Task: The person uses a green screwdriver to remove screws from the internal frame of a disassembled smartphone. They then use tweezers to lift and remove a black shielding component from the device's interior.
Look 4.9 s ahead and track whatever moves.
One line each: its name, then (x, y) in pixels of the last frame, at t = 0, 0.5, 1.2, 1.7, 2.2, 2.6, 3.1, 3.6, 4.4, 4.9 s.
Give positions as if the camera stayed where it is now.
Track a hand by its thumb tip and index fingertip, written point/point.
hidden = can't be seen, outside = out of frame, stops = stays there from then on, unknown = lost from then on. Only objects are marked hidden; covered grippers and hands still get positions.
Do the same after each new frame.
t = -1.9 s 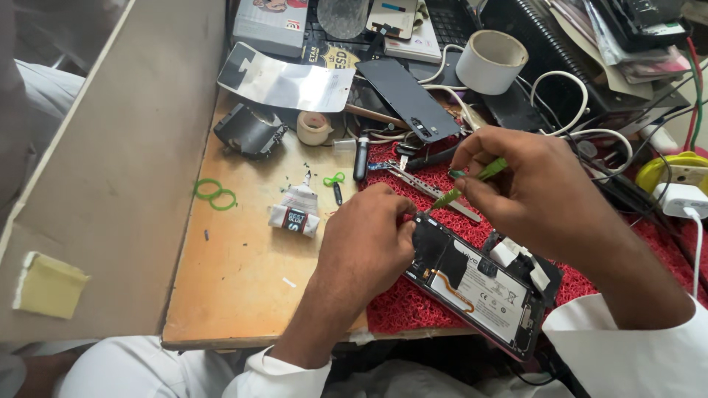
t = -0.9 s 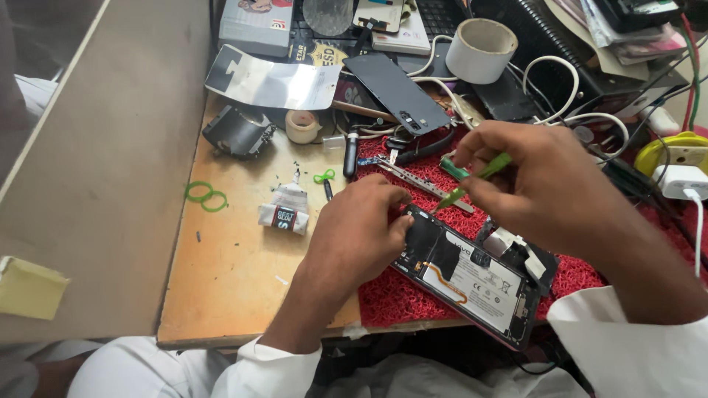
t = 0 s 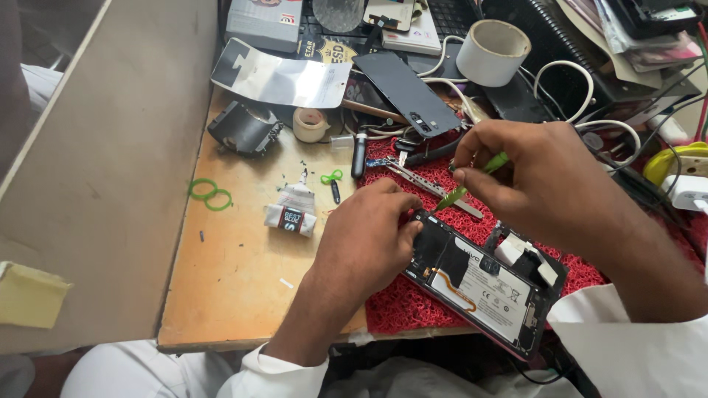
green screwdriver: (471, 181) (464, 185) (450, 191) (461, 188) (465, 188) (466, 186) (480, 188) (478, 189) (492, 201) (472, 213)
right hand: (456, 178)/(466, 169) (443, 173)/(457, 164) (443, 174)/(438, 168) (463, 177)/(462, 170) (465, 181)/(461, 169) (465, 190)/(442, 166) (479, 191)/(462, 164) (479, 194)/(465, 167) (485, 208)/(478, 183) (463, 223)/(492, 214)

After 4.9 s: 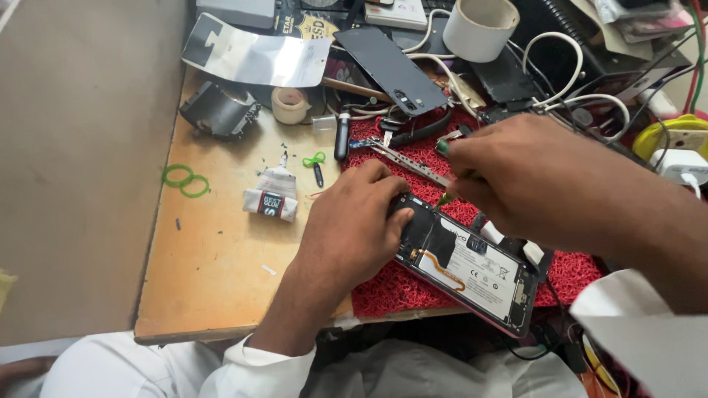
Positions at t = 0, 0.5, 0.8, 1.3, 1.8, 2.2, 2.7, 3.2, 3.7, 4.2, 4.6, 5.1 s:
green screwdriver: (460, 185) (476, 176) (470, 178) (471, 176) (481, 169) (460, 213) (427, 190) (419, 191) (409, 191) (416, 192) (416, 193) (430, 193)
opened smartphone with exposed battery: (465, 263) (456, 266) (455, 265) (455, 264) (456, 264) (447, 263) (426, 256) (419, 254) (412, 251) (420, 251) (416, 251) (414, 253)
left hand: (409, 216)/(404, 190) (403, 218)/(396, 190) (402, 217)/(395, 188) (400, 218)/(395, 190) (402, 215)/(397, 185) (387, 251)/(374, 194) (384, 259)/(358, 187) (380, 260)/(354, 188) stops
right hand: (450, 196)/(481, 185) (477, 180)/(489, 164) (466, 181)/(468, 167) (450, 180)/(468, 165) (469, 170)/(469, 147) (455, 219)/(451, 190) (418, 190)/(419, 168) (399, 183)/(413, 169) (389, 190)/(406, 176) (404, 218)/(407, 174) (407, 187)/(409, 168) (433, 192)/(427, 180)

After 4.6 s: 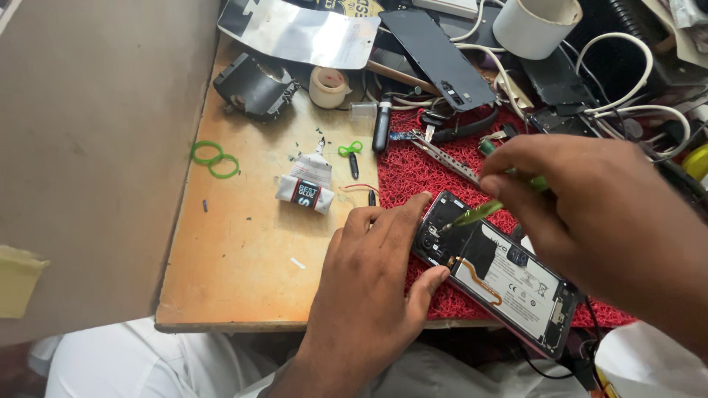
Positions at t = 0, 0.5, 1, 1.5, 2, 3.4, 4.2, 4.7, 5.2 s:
green screwdriver: (494, 205) (503, 204) (524, 192) (533, 216) (525, 214) (529, 214) (537, 217) (505, 195) (493, 197)
left hand: (444, 274)/(423, 191) (443, 274)/(423, 192) (445, 273)/(430, 204) (447, 277)/(427, 215) (445, 274)/(426, 213) (447, 275)/(425, 213) (449, 272)/(431, 210) (446, 273)/(424, 210) (445, 272)/(425, 205)
right hand: (485, 196)/(486, 174) (509, 204)/(499, 188) (522, 202)/(512, 175) (530, 216)/(525, 191) (499, 202)/(517, 192) (528, 235)/(523, 194) (538, 222)/(534, 198) (503, 211)/(506, 193) (494, 196)/(550, 217)

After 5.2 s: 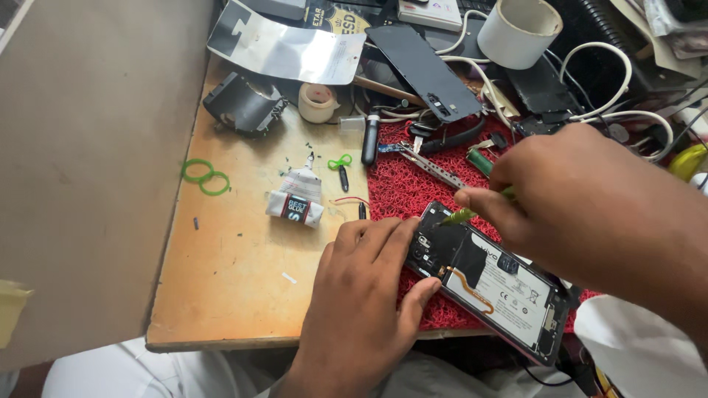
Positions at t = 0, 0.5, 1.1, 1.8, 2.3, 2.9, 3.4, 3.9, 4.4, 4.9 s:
green screwdriver: (478, 208) (465, 206) (478, 209) (480, 206) (481, 210) (461, 229) (452, 233) (451, 238) (449, 243) (421, 260)
opened smartphone with exposed battery: (488, 282) (485, 284) (490, 284) (489, 283) (489, 284) (480, 287) (477, 288) (477, 283) (484, 292) (481, 297)
left hand: (433, 285)/(410, 218) (430, 286)/(407, 218) (434, 287)/(410, 219) (434, 286)/(411, 218) (438, 290)/(413, 221) (433, 292)/(402, 219) (433, 291)/(400, 218) (432, 292)/(394, 200) (440, 295)/(412, 229) (437, 300)/(410, 240)
right hand: (479, 207)/(535, 227) (450, 217)/(431, 192) (476, 220)/(446, 205) (476, 218)/(470, 191) (474, 224)/(467, 203) (457, 245)/(457, 223) (444, 235)/(456, 220) (437, 240)/(474, 240) (428, 278)/(416, 218) (430, 279)/(398, 246)

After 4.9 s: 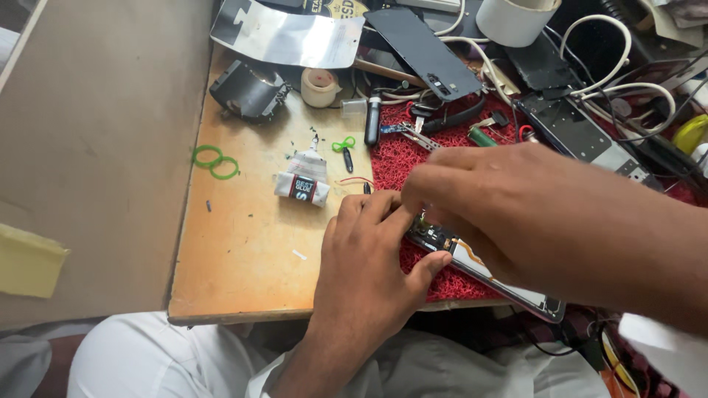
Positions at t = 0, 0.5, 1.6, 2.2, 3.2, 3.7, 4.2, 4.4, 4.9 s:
green screwdriver: (427, 218) (448, 201) (464, 189) (475, 207) (451, 215) (438, 216) (449, 217) (458, 216) (476, 207)
opened smartphone with exposed battery: (487, 256) (480, 248) (482, 244) (480, 246) (476, 252) (473, 243) stops
left hand: (444, 262)/(417, 207) (440, 258)/(412, 193) stops
right hand: (436, 235)/(405, 207) (442, 209)/(442, 189) (474, 202)/(447, 169) (476, 220)/(471, 200) (428, 243)/(430, 211) (451, 222)/(424, 203) (455, 203)/(439, 196) (453, 211)/(448, 196) (472, 225)/(463, 199)

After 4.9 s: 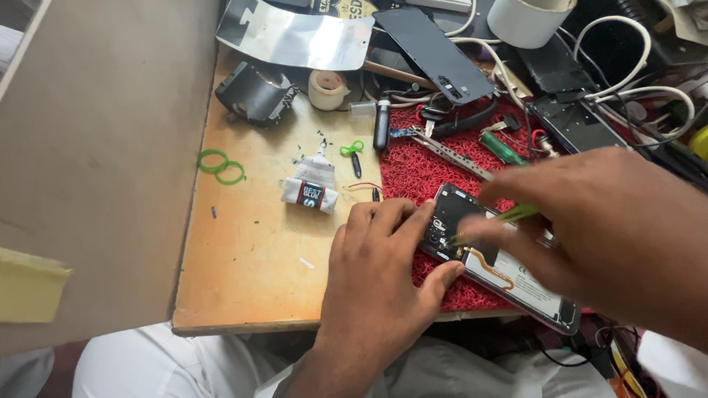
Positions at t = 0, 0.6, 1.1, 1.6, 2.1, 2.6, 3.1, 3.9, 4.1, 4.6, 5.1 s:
green screwdriver: (498, 220) (487, 236) (518, 239) (480, 250) (491, 250) (485, 256) (496, 246) (498, 248) (516, 240) (530, 249) (522, 264)
right hand: (494, 240)/(483, 211) (501, 250)/(484, 236) (517, 255)/(507, 236) (489, 256)/(495, 251) (495, 258)/(502, 243) (518, 275)/(481, 242) (513, 246)/(509, 230) (518, 250)/(512, 239) (516, 265)/(507, 218) (521, 261)/(501, 237) (555, 279)/(536, 259)

